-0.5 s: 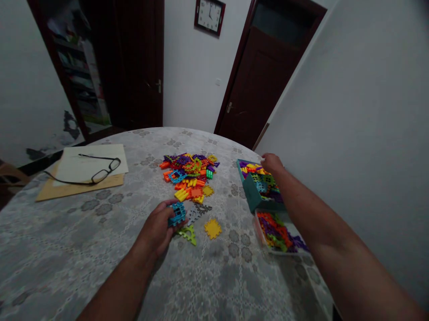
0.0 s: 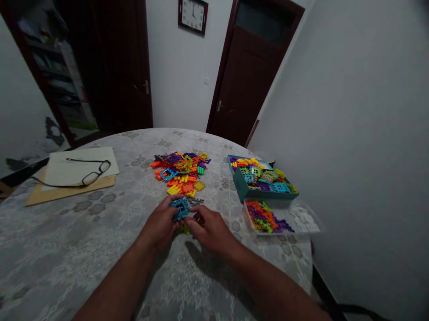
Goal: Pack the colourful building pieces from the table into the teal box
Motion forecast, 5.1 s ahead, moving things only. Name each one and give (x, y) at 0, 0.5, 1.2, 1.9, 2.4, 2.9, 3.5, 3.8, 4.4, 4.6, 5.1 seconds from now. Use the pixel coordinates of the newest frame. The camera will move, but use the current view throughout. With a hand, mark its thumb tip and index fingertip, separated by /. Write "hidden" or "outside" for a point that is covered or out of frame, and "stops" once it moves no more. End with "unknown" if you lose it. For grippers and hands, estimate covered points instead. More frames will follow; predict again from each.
stack of blue lattice squares: (180, 209) (193, 211) (210, 208) (270, 183) (269, 181) (266, 183) stops
lime green triangle piece: (184, 228) (184, 228) (184, 228) (184, 228) (184, 228) (184, 228) (184, 228) (184, 228) (184, 225) (185, 227) (189, 215)
left hand: (183, 210)/(184, 196) (196, 216)/(196, 206) (204, 217)/(205, 200) (182, 203)/(183, 200) (182, 203)/(183, 200) (183, 204)/(184, 200) (176, 203)/(179, 200) (169, 212)/(176, 206) (179, 229)/(181, 222) (178, 230)/(182, 224) (184, 222)/(187, 210)
right hand: (190, 219)/(188, 211) (196, 217)/(195, 210) (212, 204)/(211, 203) (268, 182)/(271, 180) (270, 178)/(272, 179) (272, 180)/(271, 180) (278, 183)/(278, 184) (283, 185)/(287, 179) (208, 222)/(210, 211) (206, 224)/(209, 211) (205, 217)/(204, 207)

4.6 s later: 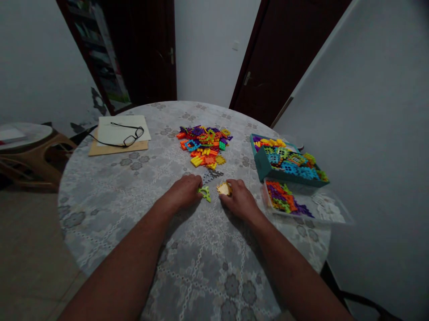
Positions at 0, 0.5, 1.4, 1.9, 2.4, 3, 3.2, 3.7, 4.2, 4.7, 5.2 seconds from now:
lime green triangle piece: (204, 193) (209, 184) (206, 178) (204, 177) (202, 174) (205, 177) (199, 171) (198, 175) (201, 177) (206, 179) (211, 175)
grey triangle piece: (212, 176) (212, 176) (215, 179) (210, 180) (205, 181) (207, 179) (205, 178) (203, 185) (202, 187) (207, 183) (211, 179)
left hand: (198, 194)/(201, 191) (203, 189)/(206, 179) (202, 179)/(206, 178) (206, 184)/(209, 177) (208, 180)/(207, 171) (205, 182)/(208, 180) (196, 175)/(199, 173) (199, 179)/(198, 176) (200, 179)/(201, 180) (203, 181)/(205, 181) (215, 179)/(213, 176)
right hand: (223, 194)/(227, 184) (222, 188)/(222, 180) (221, 177)/(215, 176) (212, 179)/(210, 173) (213, 181)/(205, 175) (211, 182)/(205, 174) (210, 182)/(209, 172) (214, 183)/(213, 181) (202, 192)/(204, 187) (214, 186)/(211, 185) (212, 183)/(207, 173)

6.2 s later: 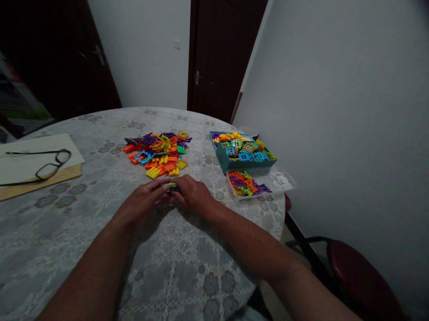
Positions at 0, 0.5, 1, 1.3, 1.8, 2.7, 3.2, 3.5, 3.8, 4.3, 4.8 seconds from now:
lime green triangle piece: (172, 185) (175, 188) (180, 189) (230, 170) (236, 175) hidden hidden hidden hidden hidden hidden
grey triangle piece: (172, 189) (175, 191) (180, 191) (230, 173) (235, 177) (234, 184) stops
yellow square piece: hidden hidden hidden (187, 192) (187, 192) (186, 193) (173, 195) (161, 189) (153, 188) (159, 192) (159, 196)
orange square piece: hidden hidden hidden hidden hidden (166, 169) (166, 169) (166, 169) (166, 170) (174, 185) (167, 193)
yellow lattice square piece: hidden hidden hidden hidden hidden (178, 166) (178, 166) (178, 166) (175, 166) (177, 177) (178, 176)
left hand: (174, 187)/(175, 179) (176, 189)/(175, 186) (177, 189)/(176, 187) (173, 187)/(171, 186) (172, 189)/(168, 187) (160, 190)/(160, 189) (172, 194)/(175, 194) (160, 191)/(159, 190) (154, 191)/(154, 183) (161, 194)/(163, 184) (163, 194)/(168, 188)
right hand: (173, 194)/(168, 182) (175, 195)/(171, 188) (185, 193)/(180, 187) (233, 177)/(231, 169) (241, 175)/(241, 171) (186, 198)/(185, 188) (177, 188)/(175, 184) (178, 186)/(176, 180) (172, 178)/(169, 166) (177, 188)/(175, 183) (177, 197)/(166, 190)

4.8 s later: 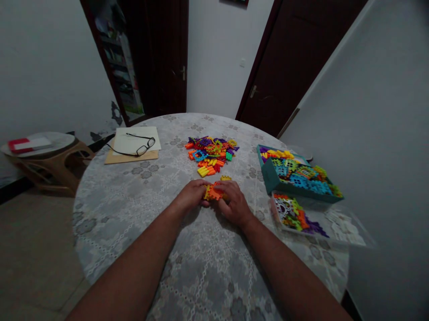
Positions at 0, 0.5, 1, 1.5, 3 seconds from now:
yellow square piece: (207, 193) (207, 190) (209, 189) (211, 191) (277, 167)
orange square piece: (215, 193) (209, 188) (206, 191) (209, 194) (280, 170)
yellow lattice square piece: (226, 179) (225, 181) (229, 177) (212, 186) (278, 165)
left hand: (210, 192)/(214, 187) (208, 189)/(210, 176) (208, 181)/(209, 180) (214, 189)/(216, 178) (215, 182)/(209, 176)
right hand: (221, 199)/(213, 189) (232, 187)/(226, 173) (230, 185)/(230, 177) (211, 198)/(213, 186) (284, 169)/(282, 160)

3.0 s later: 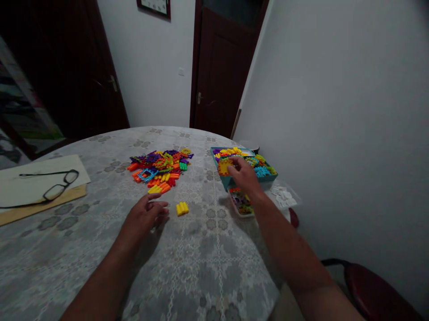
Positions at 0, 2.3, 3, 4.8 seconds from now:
yellow square piece: (225, 168) (242, 170) (238, 172) (238, 172)
orange square piece: (226, 169) (243, 172) hidden hidden
yellow lattice square piece: (225, 166) (241, 169) hidden hidden
yellow ridged block: (182, 209) (182, 209) (180, 213) (190, 200)
heap of colourful building pieces: (161, 169) (161, 169) (161, 169) (169, 188)
left hand: (168, 202)/(161, 197) (169, 209)/(169, 207) (142, 189)/(141, 179) (181, 183)/(169, 185)
right hand: (230, 167)/(227, 160) (239, 167)/(236, 167) (180, 224)/(173, 215) (189, 204)/(186, 194)

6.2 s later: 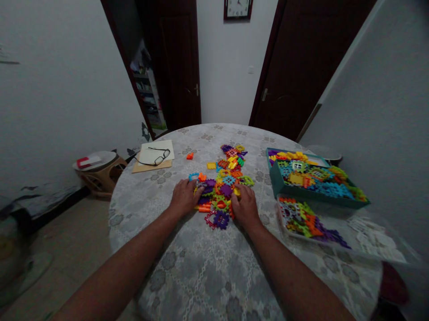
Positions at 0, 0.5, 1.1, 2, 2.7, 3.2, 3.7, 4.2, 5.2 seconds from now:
yellow ridged block: (236, 191) (239, 191) (242, 192) (248, 194) (237, 201) (234, 203) (231, 206) (293, 146) hidden
yellow ridged block: hidden hidden hidden hidden (215, 192) (210, 187) (227, 207) (292, 148) hidden
left hand: (201, 189)/(198, 184) (214, 184)/(213, 179) (220, 208)/(219, 200) (221, 198)/(222, 194) (213, 190)/(213, 186) (207, 189)/(212, 185) (229, 203)/(227, 202) (222, 203)/(224, 202) (226, 210)/(228, 203)
right hand: (235, 195)/(233, 187) (237, 193)/(235, 185) (250, 184)/(248, 182) (245, 193)/(249, 188) (235, 204)/(231, 195) (245, 213)/(240, 209) (228, 208)/(227, 205) (296, 145)/(295, 144) (244, 213)/(245, 205)

